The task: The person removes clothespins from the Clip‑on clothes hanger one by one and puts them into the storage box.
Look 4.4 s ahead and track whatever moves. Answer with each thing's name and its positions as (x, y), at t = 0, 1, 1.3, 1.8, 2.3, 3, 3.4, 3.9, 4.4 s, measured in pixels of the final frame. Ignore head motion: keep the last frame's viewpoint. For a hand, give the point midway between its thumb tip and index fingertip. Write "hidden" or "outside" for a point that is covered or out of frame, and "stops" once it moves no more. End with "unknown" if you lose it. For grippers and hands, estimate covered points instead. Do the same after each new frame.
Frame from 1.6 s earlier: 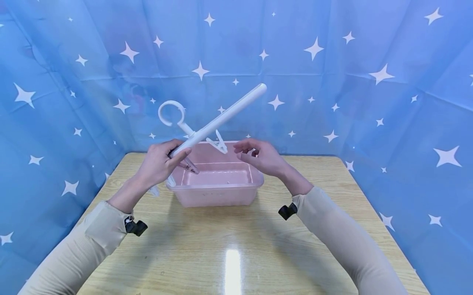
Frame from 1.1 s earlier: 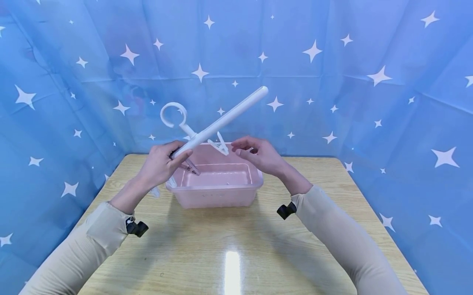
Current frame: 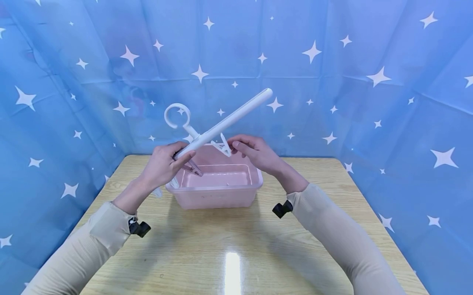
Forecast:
right hand: (235, 144) (231, 142) (230, 142) (230, 143) (231, 144) (229, 140) (229, 142) (227, 139) (227, 139)

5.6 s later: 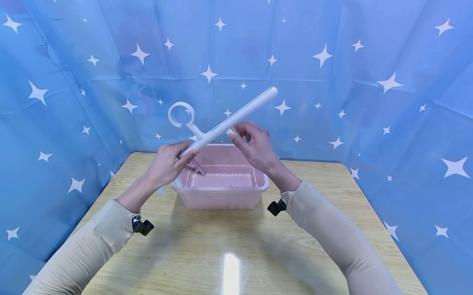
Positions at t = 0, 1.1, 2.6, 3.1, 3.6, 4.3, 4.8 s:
white clip-on clothes hanger: (205, 138) (204, 137) (212, 135) (214, 136) (215, 135) (216, 135) (219, 135)
white clothespin: (234, 133) (236, 138) (246, 151) (248, 154) (249, 157) (250, 162) (252, 164)
white clothespin: (162, 192) (163, 191) (169, 187) (171, 188) (173, 187) stops
left hand: (203, 150) (203, 148) (210, 147) (212, 147) stops
right hand: (236, 133) (240, 141) (249, 153) (251, 157) (251, 161) (253, 166) (255, 168)

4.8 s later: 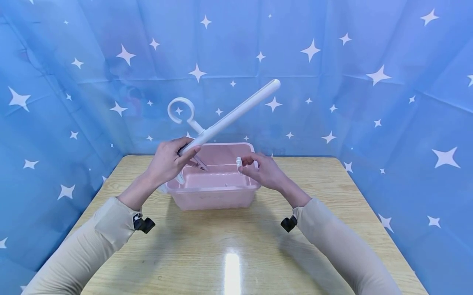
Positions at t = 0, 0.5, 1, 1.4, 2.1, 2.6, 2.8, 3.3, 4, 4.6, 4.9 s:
white clothespin: (239, 164) (239, 166) (232, 178) stops
right hand: (245, 167) (244, 169) (247, 165) (244, 162) (244, 158) (243, 156) (243, 154) (243, 151) (244, 148) (246, 144) (247, 142)

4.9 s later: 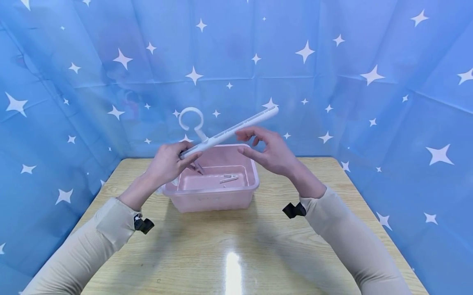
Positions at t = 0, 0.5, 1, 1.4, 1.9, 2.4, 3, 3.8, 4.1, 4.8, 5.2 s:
white clip-on clothes hanger: (208, 143) (208, 145) (209, 147) (210, 149) (211, 150) (213, 153) (212, 154) (216, 153) (218, 153) (226, 149) (229, 148)
left hand: (205, 152) (206, 153) (206, 156) (206, 158) (206, 159) (208, 161) (206, 160) (203, 153) (201, 150) (195, 146) (190, 145)
right hand: (243, 142) (245, 135) (245, 134) (244, 136) (245, 139) (247, 150) (247, 153) (249, 152) (250, 152) (259, 151) (261, 150)

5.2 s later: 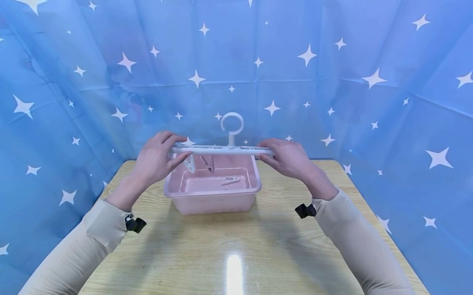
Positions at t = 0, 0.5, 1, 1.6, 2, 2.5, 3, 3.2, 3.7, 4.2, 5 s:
white clip-on clothes hanger: (231, 150) (234, 148) (236, 146) (236, 145) (236, 144) (236, 142) (231, 140) (231, 140) (233, 139) (236, 138) (237, 138)
white clothespin: hidden hidden (175, 160) (175, 158) (172, 153) (172, 151) (166, 149) (163, 150) (160, 151) (162, 146) (164, 144)
left hand: (193, 147) (190, 145) (184, 140) (179, 139) (172, 138) (171, 143) (167, 141) (165, 142) (166, 140) (170, 139) (173, 138)
right hand: (263, 152) (267, 151) (269, 149) (269, 148) (270, 147) (269, 146) (265, 145) (264, 144) (267, 144) stops

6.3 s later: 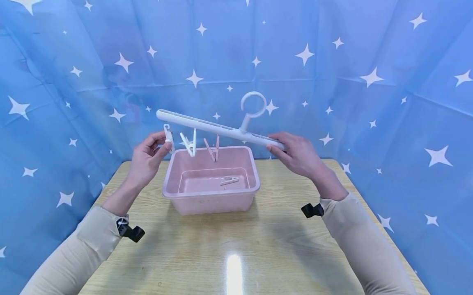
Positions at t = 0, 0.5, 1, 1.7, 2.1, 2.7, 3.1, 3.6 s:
white clip-on clothes hanger: (242, 135) (241, 135) (240, 136) (238, 135) (237, 134) (235, 135) (233, 136) (230, 136)
white clothespin: (169, 138) (177, 144) (183, 151) (187, 159) (191, 162) (192, 167) (192, 169) hidden
left hand: (176, 139) (184, 146) (189, 151) (195, 162) (197, 169) stops
right hand: (273, 144) (273, 144) (271, 144) (269, 144) (269, 143) (267, 144) (266, 144) (262, 144)

